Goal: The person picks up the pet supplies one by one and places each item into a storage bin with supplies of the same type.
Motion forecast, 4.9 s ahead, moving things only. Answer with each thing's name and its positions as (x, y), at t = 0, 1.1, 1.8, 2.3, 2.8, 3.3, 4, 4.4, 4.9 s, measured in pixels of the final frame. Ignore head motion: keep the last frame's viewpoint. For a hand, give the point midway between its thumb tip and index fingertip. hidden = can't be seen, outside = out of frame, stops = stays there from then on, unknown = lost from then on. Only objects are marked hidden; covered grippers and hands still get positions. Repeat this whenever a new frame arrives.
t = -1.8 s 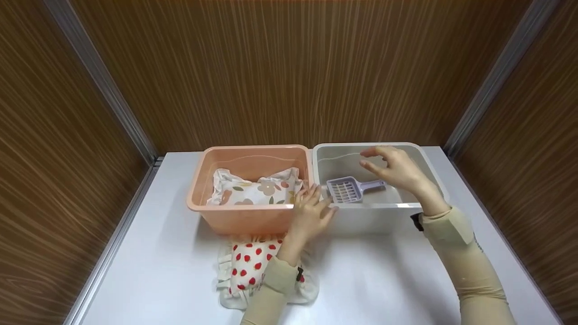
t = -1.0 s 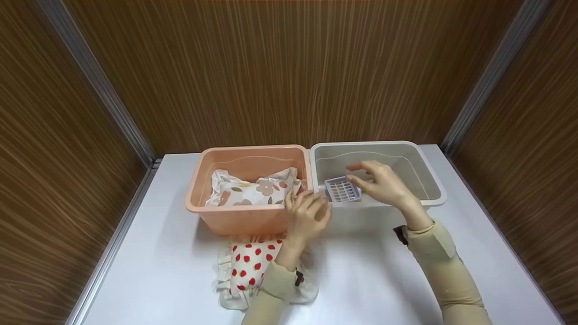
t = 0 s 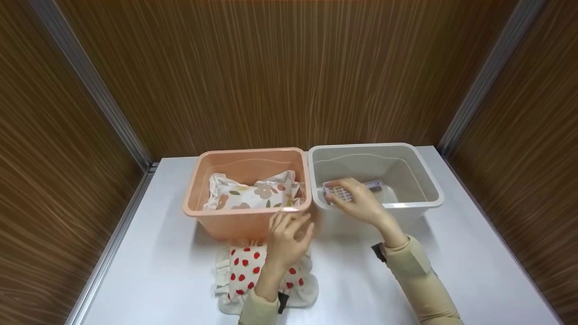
left hand: (317, 218) (287, 237) (272, 245) (259, 253) (253, 256) (254, 262) stops
right hand: (331, 190) (316, 190) (313, 191) stops

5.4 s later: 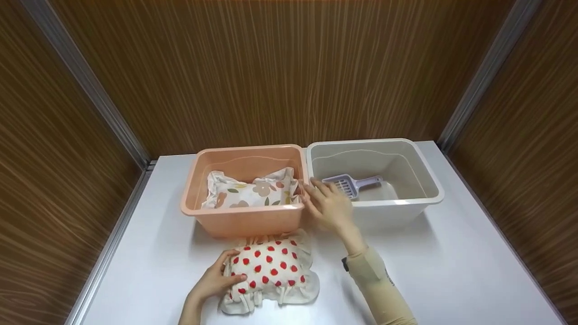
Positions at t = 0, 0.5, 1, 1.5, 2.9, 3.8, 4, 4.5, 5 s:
white ruffled strawberry-print pillow: (266, 267) (267, 268) (266, 268) (266, 269) (262, 262) (247, 256) (245, 252) (243, 248) (239, 239)
left hand: (248, 260) (250, 266) (253, 262) (254, 261) (248, 255) (226, 251) (224, 249) (220, 244) (212, 238)

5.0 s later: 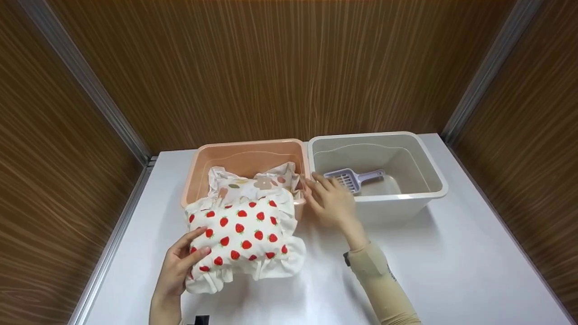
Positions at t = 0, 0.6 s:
white ruffled strawberry-print pillow: (240, 236) (235, 219)
left hand: (213, 234) (209, 219)

